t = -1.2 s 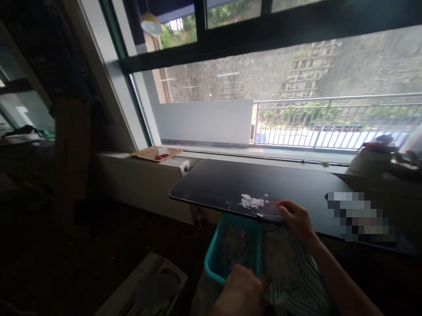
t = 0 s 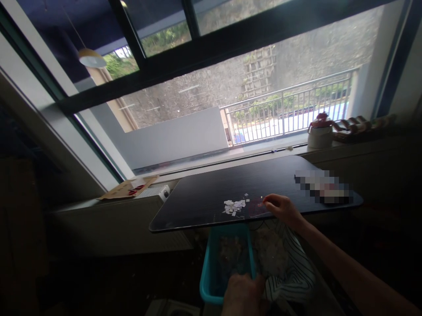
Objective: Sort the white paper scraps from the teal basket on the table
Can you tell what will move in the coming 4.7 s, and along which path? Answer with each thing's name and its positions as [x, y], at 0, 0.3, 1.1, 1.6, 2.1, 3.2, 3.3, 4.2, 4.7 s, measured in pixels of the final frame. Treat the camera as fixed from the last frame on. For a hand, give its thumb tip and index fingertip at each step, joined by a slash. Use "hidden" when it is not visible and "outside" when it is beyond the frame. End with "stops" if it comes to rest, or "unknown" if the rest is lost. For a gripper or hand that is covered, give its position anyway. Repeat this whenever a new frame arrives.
translucent red protractor: [257, 206] [241, 206] [270, 202] [267, 204] [254, 192] [254, 196] stops
right hand: [265, 203]/[262, 205] [248, 203]/[244, 204] [280, 200]/[277, 202] [276, 202]/[273, 203] [263, 191]/[260, 193] stops

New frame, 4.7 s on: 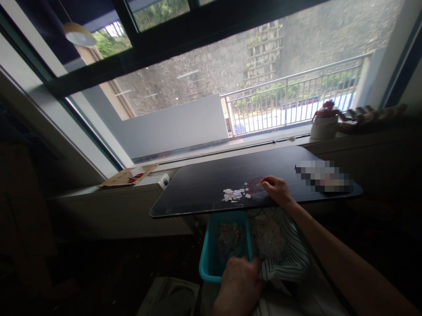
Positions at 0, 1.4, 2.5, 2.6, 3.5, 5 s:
translucent red protractor: [256, 185] [257, 193] [256, 191] [256, 192] [257, 190] [255, 194]

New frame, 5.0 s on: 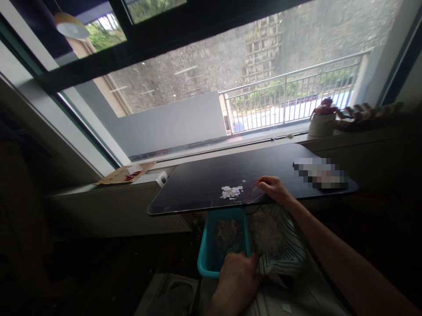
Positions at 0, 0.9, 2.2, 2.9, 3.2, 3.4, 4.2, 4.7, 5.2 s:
translucent red protractor: [253, 191] [251, 189] [249, 185] [263, 193] [258, 190] [249, 185] [251, 182] [245, 186] [246, 186]
left hand: [256, 275]/[255, 269] [256, 275]/[255, 270] [256, 276]/[256, 269] [249, 266]/[248, 265] [251, 269]/[250, 266] stops
right hand: [260, 184]/[257, 189] [257, 183]/[255, 187] [258, 183]/[256, 185] [272, 191]/[269, 191] [266, 187]/[263, 188] [257, 181]/[254, 182] [258, 181]/[255, 182] [254, 186]/[252, 187] [253, 186]/[251, 186]

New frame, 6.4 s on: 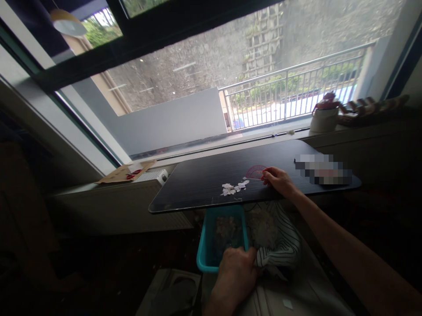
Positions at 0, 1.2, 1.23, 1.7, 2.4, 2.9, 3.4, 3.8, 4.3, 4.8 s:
translucent red protractor: [256, 173] [252, 179] [252, 179] [250, 181] [253, 179] [254, 184] [256, 183] [253, 183] [256, 187] [258, 179]
right hand: [263, 172]/[262, 174] [260, 178]/[256, 175] [260, 179]/[256, 176] [258, 181]/[253, 178] [261, 179]/[258, 178] [261, 181]/[258, 180] [264, 179]/[261, 179] [263, 181]/[259, 179] [264, 182]/[260, 182] [265, 177]/[262, 177]

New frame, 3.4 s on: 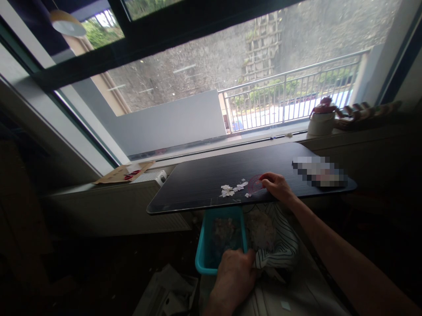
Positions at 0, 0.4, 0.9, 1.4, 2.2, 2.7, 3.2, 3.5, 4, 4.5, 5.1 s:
translucent red protractor: [255, 184] [251, 184] [255, 189] [256, 181] [258, 180] [258, 180] [256, 180] [253, 181] [252, 183] [246, 187] [246, 189]
right hand: [263, 181]/[260, 181] [261, 183]/[257, 181] [262, 184]/[259, 184] [264, 179]/[260, 179] [264, 178]/[261, 178] [264, 179]/[261, 178] [264, 179]/[260, 179] [261, 181]/[258, 179] [258, 182]/[256, 181] [253, 186]/[250, 186] [252, 188]/[250, 187]

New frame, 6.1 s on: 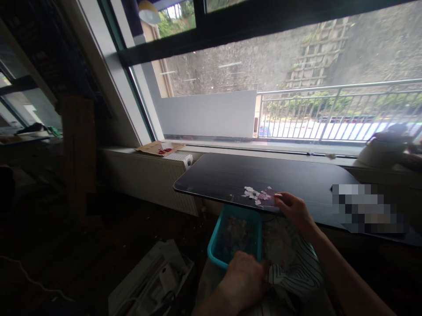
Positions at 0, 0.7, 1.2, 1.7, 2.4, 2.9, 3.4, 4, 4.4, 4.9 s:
translucent red protractor: [268, 198] [263, 201] [262, 201] [266, 199] [261, 200] [259, 200] [276, 198] [282, 193] [281, 193] [287, 193]
right hand: [275, 200]/[272, 198] [270, 202]/[268, 200] [269, 202]/[267, 200] [273, 199]/[270, 198] [268, 201]/[266, 199] [267, 201]/[265, 199] [284, 199]/[283, 198] [291, 195]/[288, 194] [289, 195]/[287, 194] [295, 194]/[292, 194]

